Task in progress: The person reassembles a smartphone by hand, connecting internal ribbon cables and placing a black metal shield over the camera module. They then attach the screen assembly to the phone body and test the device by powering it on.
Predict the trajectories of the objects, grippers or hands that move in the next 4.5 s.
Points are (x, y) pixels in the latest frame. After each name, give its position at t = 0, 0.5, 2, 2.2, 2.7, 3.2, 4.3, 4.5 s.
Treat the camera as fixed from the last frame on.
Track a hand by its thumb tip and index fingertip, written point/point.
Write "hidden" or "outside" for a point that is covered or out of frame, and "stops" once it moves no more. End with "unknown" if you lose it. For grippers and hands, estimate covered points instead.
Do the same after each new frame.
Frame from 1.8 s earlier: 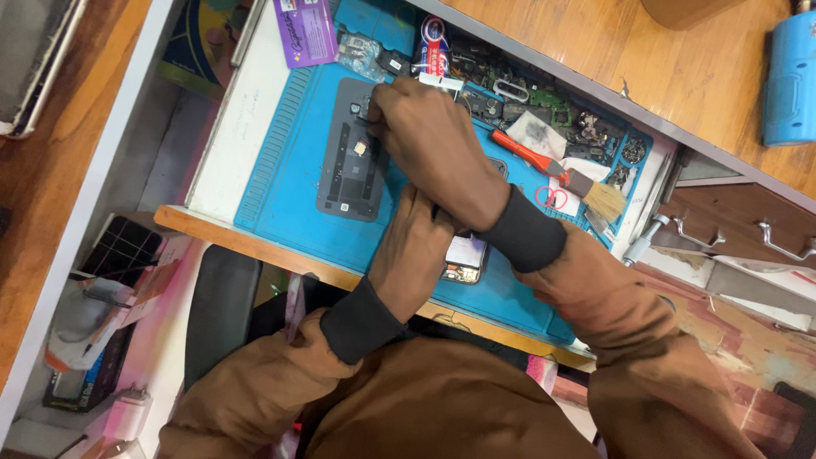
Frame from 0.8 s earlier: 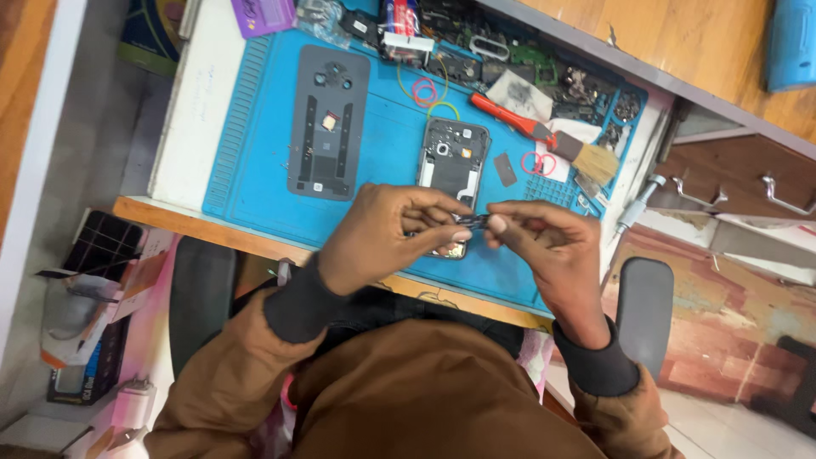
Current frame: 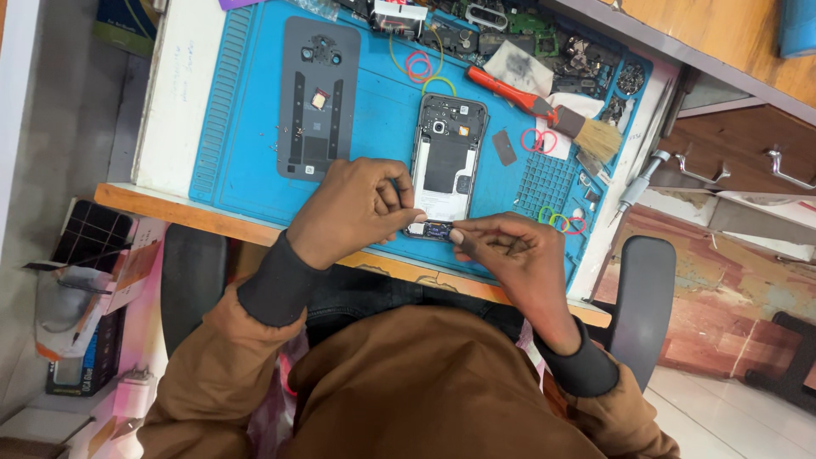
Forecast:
small black and silver charging-board cover: (437, 231) (484, 211) (466, 185) (463, 186) (443, 229) (438, 228) (456, 239) (452, 244)
left hand: (421, 215)/(402, 211) (435, 233)/(401, 216) (432, 229)/(400, 218) (432, 229)/(401, 216) (430, 212)/(407, 207) (425, 216)/(403, 207) (457, 222)/(466, 201) (456, 223)/(462, 195)
right hand: (461, 239)/(459, 224) (504, 211)/(498, 196) (455, 233)/(476, 191) (467, 231)/(474, 193) (467, 233)/(464, 217) (456, 240)/(459, 228) (471, 237)/(462, 235) (467, 242)/(470, 218)

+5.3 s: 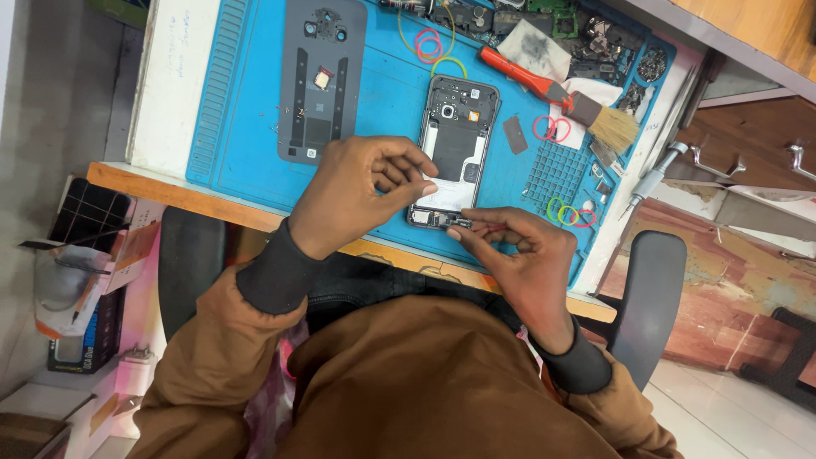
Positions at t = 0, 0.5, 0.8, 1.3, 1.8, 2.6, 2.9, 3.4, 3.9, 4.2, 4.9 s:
left hand: (436, 186)/(433, 173) (457, 215)/(473, 169) (439, 194)/(471, 138) (432, 189)/(424, 170) (433, 208)/(424, 171) (441, 217)/(425, 172) (438, 215)/(423, 176) (435, 210)/(425, 172) (433, 204)/(425, 174) (432, 206)/(426, 174) (436, 215)/(423, 173)
right hand: (460, 234)/(469, 214) (468, 231)/(472, 207) (473, 228)/(473, 205) (460, 227)/(463, 217) (455, 224)/(462, 209) (454, 226)/(468, 192) (473, 224)/(483, 203) (465, 233)/(473, 209) (470, 235)/(473, 224) (466, 229)/(466, 218) (460, 224)/(460, 217)

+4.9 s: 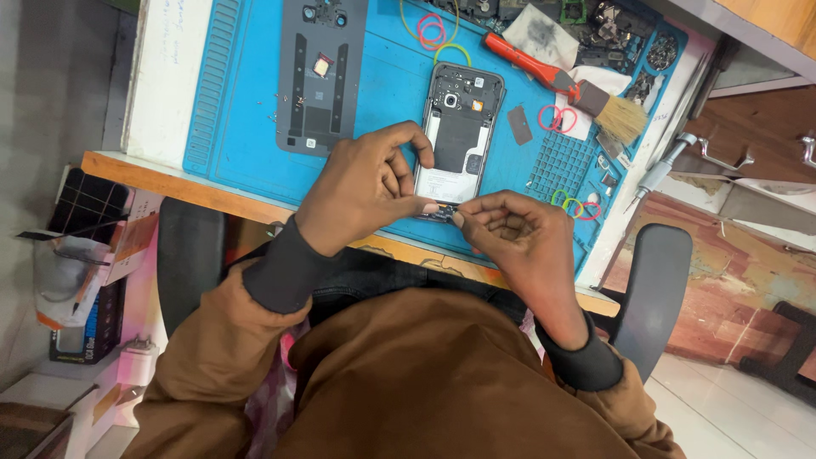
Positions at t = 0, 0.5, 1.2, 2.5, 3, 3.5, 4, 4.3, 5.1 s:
left hand: (436, 211)/(424, 167) (433, 207)/(422, 166) (431, 210)/(418, 197) (427, 214)/(432, 204) (435, 225)/(431, 212) (443, 220)/(443, 196) (432, 225)/(431, 204) (431, 226)/(422, 211) (430, 224)/(414, 213)
right hand: (461, 220)/(461, 212) (460, 217)/(465, 208) (473, 217)/(478, 203) (465, 223)/(471, 199) (464, 231)/(469, 213) (475, 224)/(472, 202) (472, 234)/(467, 218) (469, 232)/(466, 217) (464, 232)/(461, 214)

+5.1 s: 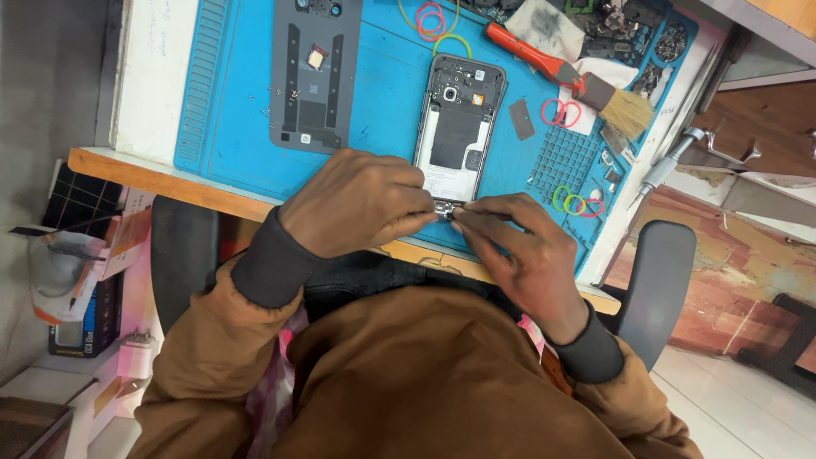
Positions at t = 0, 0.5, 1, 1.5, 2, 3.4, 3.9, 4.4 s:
left hand: (429, 221)/(413, 210) (433, 218)/(414, 210) (432, 220)/(407, 213) (427, 221)/(413, 213) (431, 221)/(416, 201) (427, 212)/(400, 129) (427, 211)/(404, 130) (435, 217)/(408, 133)
right hand: (464, 229)/(461, 211) (474, 235)/(460, 210) (470, 233)/(467, 219) (473, 242)/(462, 210) (471, 225)/(469, 210) (432, 219)/(471, 191) (456, 219)/(470, 184) (461, 228)/(474, 192)

